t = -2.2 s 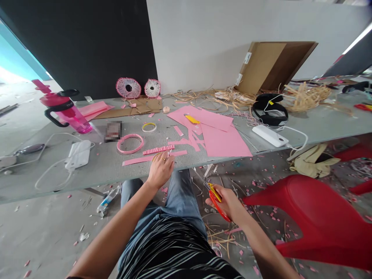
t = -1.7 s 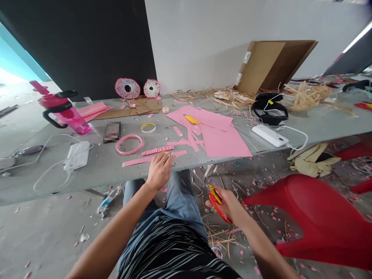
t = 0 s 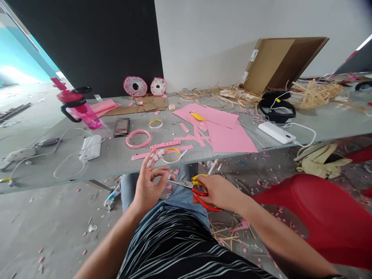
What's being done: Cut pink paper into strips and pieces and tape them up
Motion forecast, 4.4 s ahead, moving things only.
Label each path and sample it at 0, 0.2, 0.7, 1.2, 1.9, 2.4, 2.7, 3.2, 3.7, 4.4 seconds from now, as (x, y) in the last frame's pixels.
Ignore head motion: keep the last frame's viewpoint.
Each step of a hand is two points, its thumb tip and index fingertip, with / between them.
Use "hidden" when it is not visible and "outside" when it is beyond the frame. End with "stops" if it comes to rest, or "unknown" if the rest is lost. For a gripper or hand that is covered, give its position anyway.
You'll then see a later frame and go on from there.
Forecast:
red and yellow scissors: (195, 188) (196, 189) (210, 186) (211, 184) (203, 178) (204, 178) (204, 178) (204, 177) (209, 176) (197, 183)
white tape roll with yellow core: (171, 155) (171, 155) (171, 155) (173, 152) (177, 155) stops
left hand: (167, 172)/(153, 147) (168, 172)/(158, 149) (170, 161)/(170, 150) (176, 159)/(176, 158) (176, 161)/(176, 162) (177, 161)/(177, 163) (177, 162)/(177, 163) (176, 161)/(176, 162) (177, 156)/(175, 148) (174, 162)/(167, 141)
right hand: (195, 197)/(196, 189) (193, 198)/(197, 189) (203, 192)/(209, 191) (204, 188)/(212, 189) (196, 182)/(203, 180) (196, 181)/(203, 180) (197, 182)/(203, 180) (197, 181)/(205, 181) (202, 180)/(210, 180) (197, 193)/(199, 183)

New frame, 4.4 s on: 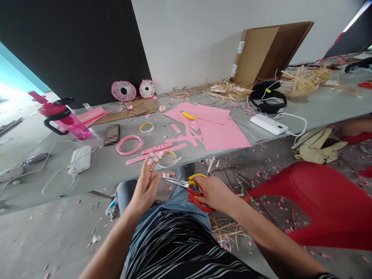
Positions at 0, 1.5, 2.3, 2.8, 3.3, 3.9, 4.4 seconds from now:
red and yellow scissors: (191, 187) (202, 182) (198, 181) (199, 179) (202, 181) (194, 189) (193, 189)
left hand: (162, 170)/(153, 147) (166, 165)/(164, 164) (170, 169)/(169, 168) (168, 168)/(165, 166) (156, 159)/(152, 145) (164, 171)/(153, 149) (165, 170)/(156, 151)
right hand: (191, 196)/(193, 186) (196, 188)/(202, 184) (190, 188)/(196, 183) (191, 184)/(199, 183) (198, 189)/(203, 186) (193, 197)/(198, 193) (193, 199)/(195, 191)

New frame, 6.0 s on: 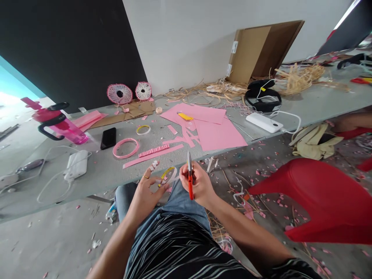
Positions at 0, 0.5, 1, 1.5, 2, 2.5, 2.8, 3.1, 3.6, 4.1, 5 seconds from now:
red and yellow scissors: (190, 177) (197, 184) (193, 186) (194, 185) (193, 184) (190, 181) (191, 181) (189, 180) (189, 181) (189, 181) (199, 179)
white tape roll with yellow core: (169, 175) (162, 171) (164, 170) (163, 169) (160, 167) (161, 163) (164, 161) (164, 161) (164, 162) (164, 162) (165, 160)
left hand: (168, 182)/(166, 183) (160, 179)/(159, 180) (161, 179)/(161, 180) (160, 177)/(159, 179) (160, 174)/(158, 175) (166, 167)/(164, 158) (170, 162)/(170, 161) (170, 163)/(170, 163) (169, 163)/(169, 163) (170, 163)/(169, 163) (166, 161)/(170, 158)
right hand: (179, 179)/(185, 175) (190, 192)/(195, 187) (188, 199)/(192, 188) (190, 196)/(192, 187) (186, 194)/(194, 189) (181, 185)/(189, 185) (182, 184)/(188, 184) (182, 186)/(187, 181) (182, 185)/(186, 183) (182, 179)/(183, 176) (191, 183)/(196, 181)

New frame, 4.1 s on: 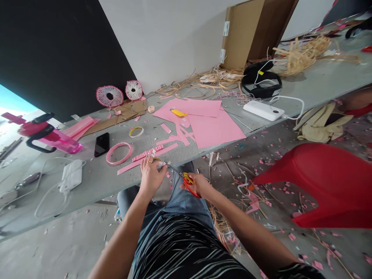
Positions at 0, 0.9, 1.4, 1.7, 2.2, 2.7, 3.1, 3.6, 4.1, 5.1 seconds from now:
red and yellow scissors: (187, 181) (197, 179) (197, 179) (193, 180) (187, 185) (188, 187) (189, 192) (197, 183) (195, 184) (189, 183)
left hand: (165, 165)/(165, 166) (160, 164)/(164, 160) (161, 164)/(159, 154) (142, 161)/(138, 147) (153, 173)/(141, 152) (158, 174)/(155, 155) (152, 169)/(150, 153) (163, 164)/(162, 160) (162, 168)/(161, 168) (161, 171)/(160, 170)
right hand: (180, 180)/(181, 176) (189, 184)/(194, 181) (188, 185)/(195, 182) (188, 189)/(194, 183) (188, 193)/(187, 182) (186, 193)/(187, 184) (191, 197)/(193, 193) (190, 188)/(198, 186) (189, 192)/(194, 188) (182, 191)/(186, 185)

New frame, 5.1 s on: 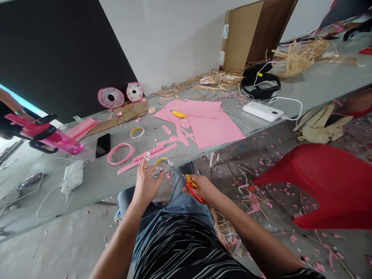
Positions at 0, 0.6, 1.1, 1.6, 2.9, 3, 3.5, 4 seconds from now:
red and yellow scissors: (189, 184) (194, 181) (186, 191) (185, 191) (192, 183) (191, 182) (191, 182) (194, 180)
left hand: (162, 171)/(161, 170) (154, 164)/(150, 152) (154, 178)/(150, 158) (158, 180)/(158, 162) (162, 169)/(162, 169) (162, 169)/(163, 169) (163, 170)/(164, 169) (156, 167)/(155, 155)
right hand: (183, 191)/(186, 185) (190, 188)/(196, 184) (185, 197)/(190, 191) (185, 199)/(190, 194) (186, 193)/(190, 182) (186, 192)/(190, 181) (185, 190)/(189, 181) (193, 187)/(197, 183)

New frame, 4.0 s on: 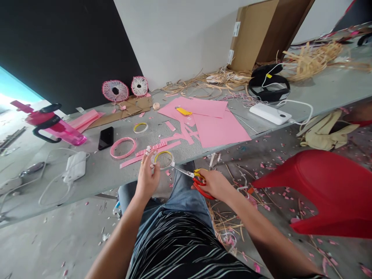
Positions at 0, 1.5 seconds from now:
red and yellow scissors: (196, 178) (194, 186)
left hand: (159, 162)/(159, 150) (145, 166)/(136, 150)
right hand: (195, 185)/(199, 181) (195, 194)/(195, 185)

